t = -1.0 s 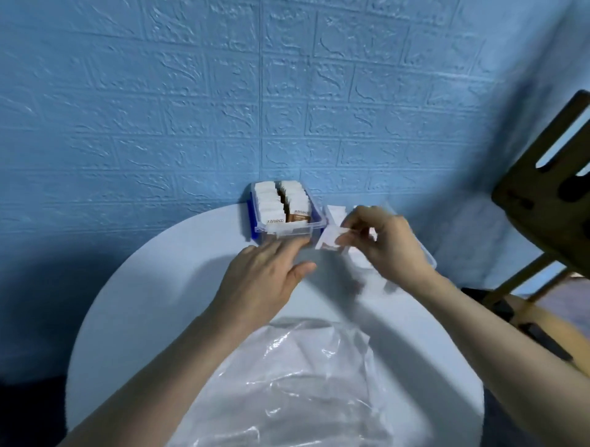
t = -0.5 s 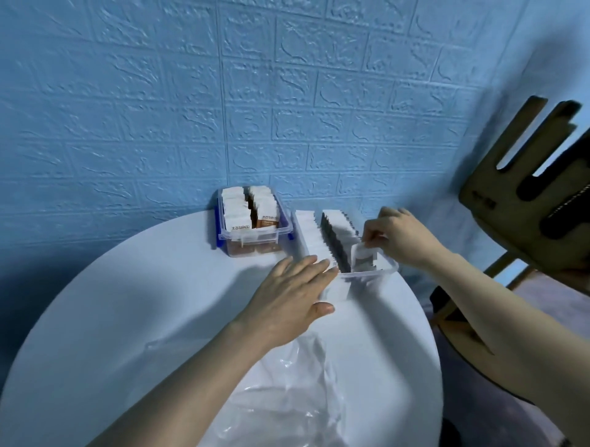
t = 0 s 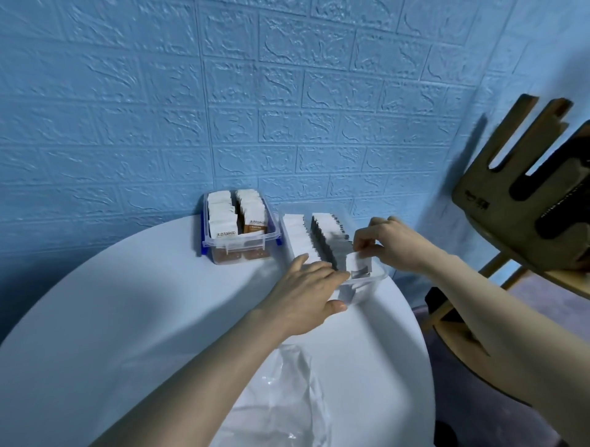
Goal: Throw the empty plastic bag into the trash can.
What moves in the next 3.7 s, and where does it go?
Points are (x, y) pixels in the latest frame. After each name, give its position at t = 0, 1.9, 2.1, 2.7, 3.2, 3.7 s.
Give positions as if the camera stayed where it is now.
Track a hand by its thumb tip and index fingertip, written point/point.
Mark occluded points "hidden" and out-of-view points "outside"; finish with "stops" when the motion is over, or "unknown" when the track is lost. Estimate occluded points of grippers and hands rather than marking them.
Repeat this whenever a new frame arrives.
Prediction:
translucent white plastic bag: (272, 406) (224, 437) (241, 428) outside outside outside
right hand: (359, 249)/(358, 249) outside/(290, 400) outside/(296, 436) outside outside outside

